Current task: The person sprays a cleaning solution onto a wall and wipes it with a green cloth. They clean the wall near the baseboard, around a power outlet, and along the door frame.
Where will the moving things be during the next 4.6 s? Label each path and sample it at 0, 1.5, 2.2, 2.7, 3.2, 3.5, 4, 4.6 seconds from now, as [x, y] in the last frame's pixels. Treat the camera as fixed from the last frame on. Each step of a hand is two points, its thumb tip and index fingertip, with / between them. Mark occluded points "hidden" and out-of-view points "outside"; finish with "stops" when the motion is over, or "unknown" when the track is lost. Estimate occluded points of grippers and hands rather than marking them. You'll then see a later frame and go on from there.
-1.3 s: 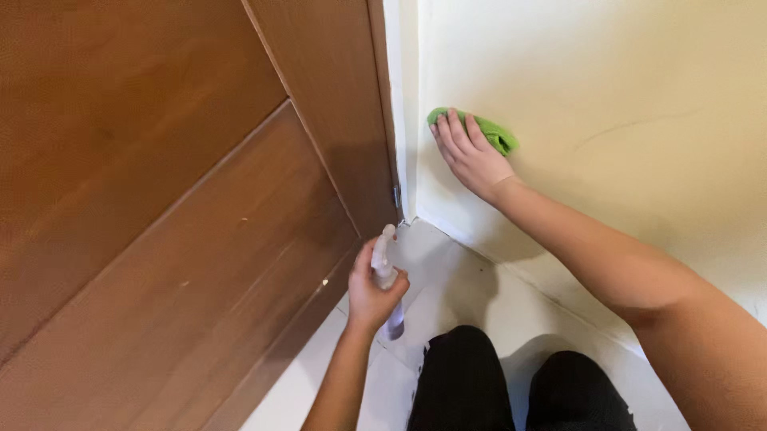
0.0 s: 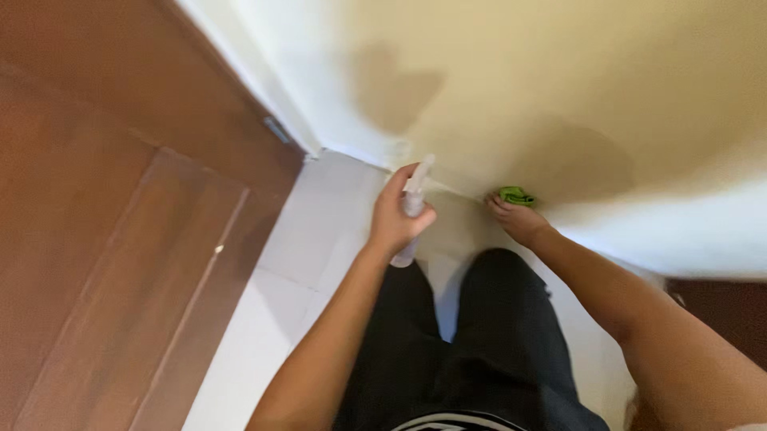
green cleaning cloth: [515, 196] [573, 267] [375, 176] [304, 156] [278, 150] [288, 155] [278, 143] [261, 185]
clear spray bottle: [411, 215] [384, 231] [290, 260] [264, 276] [200, 291] [107, 281] [133, 280] outside
left hand: [431, 208]/[421, 169] [400, 226]/[404, 185] [306, 249]/[285, 208] [279, 262]/[254, 224] [210, 269]/[158, 238] [104, 249]/[20, 229] [121, 245]/[82, 238] [36, 408]/outside
right hand: [514, 226]/[499, 210] [589, 257]/[600, 254] [381, 169]/[379, 163] [321, 152]/[313, 135] [294, 100]/[253, 130] [276, 151]/[269, 142] [276, 132]/[263, 78] [229, 166]/[232, 163]

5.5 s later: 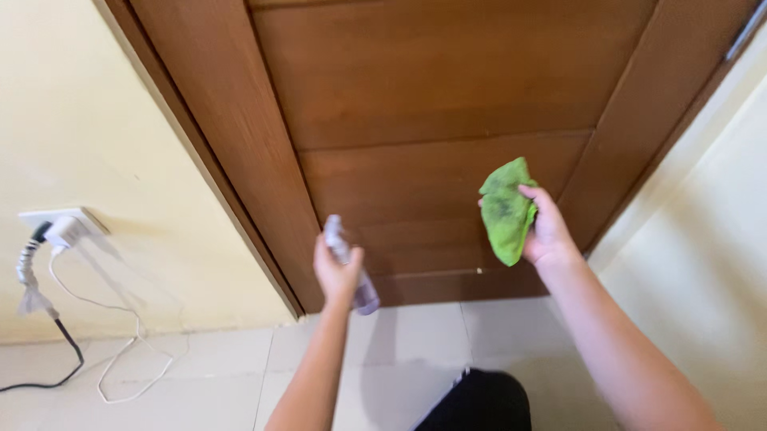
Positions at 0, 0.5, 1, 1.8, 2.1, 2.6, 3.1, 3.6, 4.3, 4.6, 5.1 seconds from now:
green cleaning cloth: [507, 210] [584, 265] [576, 267] [723, 73] [666, 133] [589, 259] [592, 231] [531, 99] [416, 169] [564, 158] [338, 193]
clear spray bottle: [350, 266] [481, 277] [373, 286] [491, 204] [489, 202] [481, 223] [470, 236] [395, 233] [302, 234] [301, 239] [295, 253]
left hand: [355, 248]/[332, 233] [488, 286]/[481, 268] [384, 272]/[369, 266] [513, 193]/[514, 162] [511, 194]/[515, 161] [501, 221]/[508, 188] [488, 231]/[495, 199] [411, 221]/[409, 185] [312, 221]/[299, 184] [313, 225]/[301, 193] [307, 239]/[289, 208]
right hand: [521, 188]/[499, 181] [602, 246]/[580, 235] [596, 251]/[579, 246] [688, 110]/[740, 72] [623, 158]/[652, 132] [583, 254]/[585, 263] [570, 233]/[580, 232] [506, 120]/[516, 93] [417, 195]/[407, 187] [540, 174]/[554, 159] [342, 220]/[324, 207]

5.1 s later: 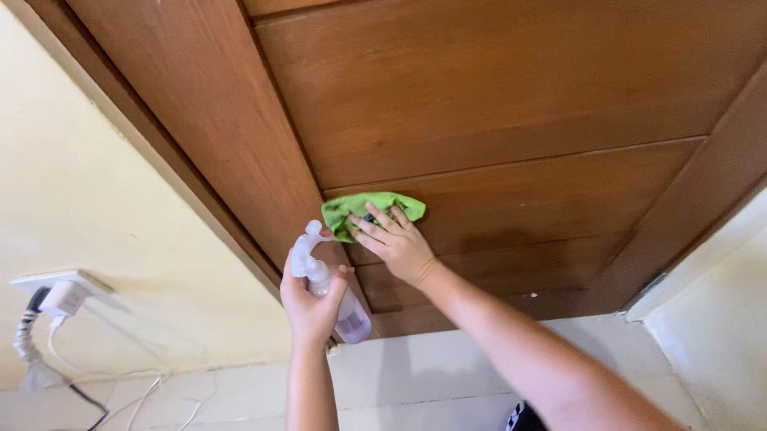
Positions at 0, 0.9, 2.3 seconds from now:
green cleaning cloth: [370, 212] [651, 254] [491, 293]
clear spray bottle: [330, 285] [401, 296] [377, 319]
left hand: [342, 270]/[323, 235] [414, 288]/[406, 256] [388, 312]/[382, 282]
right hand: [376, 242]/[356, 228] [627, 268]/[646, 256] [497, 312]/[488, 306]

